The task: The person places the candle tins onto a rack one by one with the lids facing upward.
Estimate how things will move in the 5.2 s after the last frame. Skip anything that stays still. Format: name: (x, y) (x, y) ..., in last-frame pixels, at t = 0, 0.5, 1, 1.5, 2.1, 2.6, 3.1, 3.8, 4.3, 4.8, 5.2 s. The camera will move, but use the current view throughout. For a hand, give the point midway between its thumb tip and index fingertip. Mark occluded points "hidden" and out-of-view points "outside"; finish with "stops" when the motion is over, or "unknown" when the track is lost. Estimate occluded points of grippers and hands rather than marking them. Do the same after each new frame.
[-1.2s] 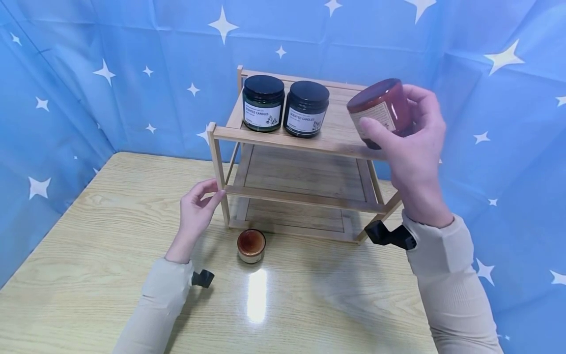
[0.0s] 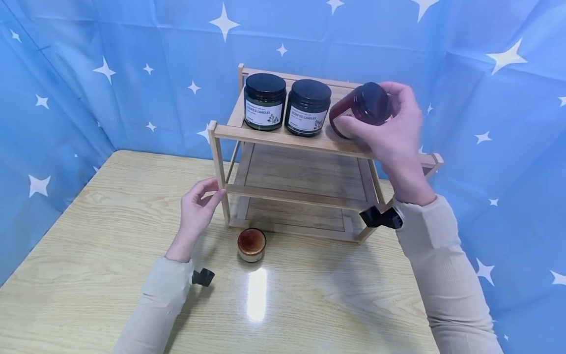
right hand: (364, 104) (352, 102) (351, 102) (363, 105) (374, 124) (361, 157) (339, 189) (307, 218) (293, 229) (276, 239) (269, 244)

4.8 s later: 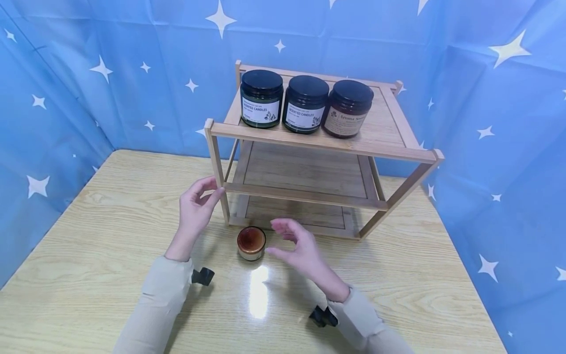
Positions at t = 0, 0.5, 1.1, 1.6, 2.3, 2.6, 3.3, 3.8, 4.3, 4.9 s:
amber candle jar with tan label: (252, 244) (252, 244) (252, 243) (251, 243) (253, 242) (257, 243) (268, 241) (284, 237) (303, 231) (322, 223)
right hand: (275, 238) (268, 242) (260, 244) (257, 246) (257, 247) (261, 247) (272, 245) (289, 241) (306, 234) (325, 226)

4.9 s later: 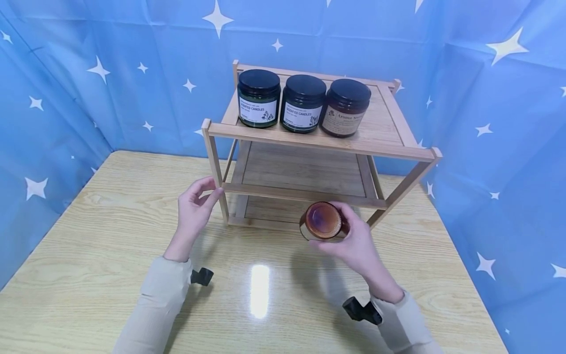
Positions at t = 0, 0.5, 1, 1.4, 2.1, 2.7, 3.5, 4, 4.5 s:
amber candle jar with tan label: (321, 222) (343, 213) (371, 199) (396, 185) (439, 137) (441, 108) (429, 104) (423, 111) (404, 113)
right hand: (324, 226) (345, 217) (371, 202) (396, 187) (434, 139) (438, 109) (438, 104) (434, 102) (413, 104)

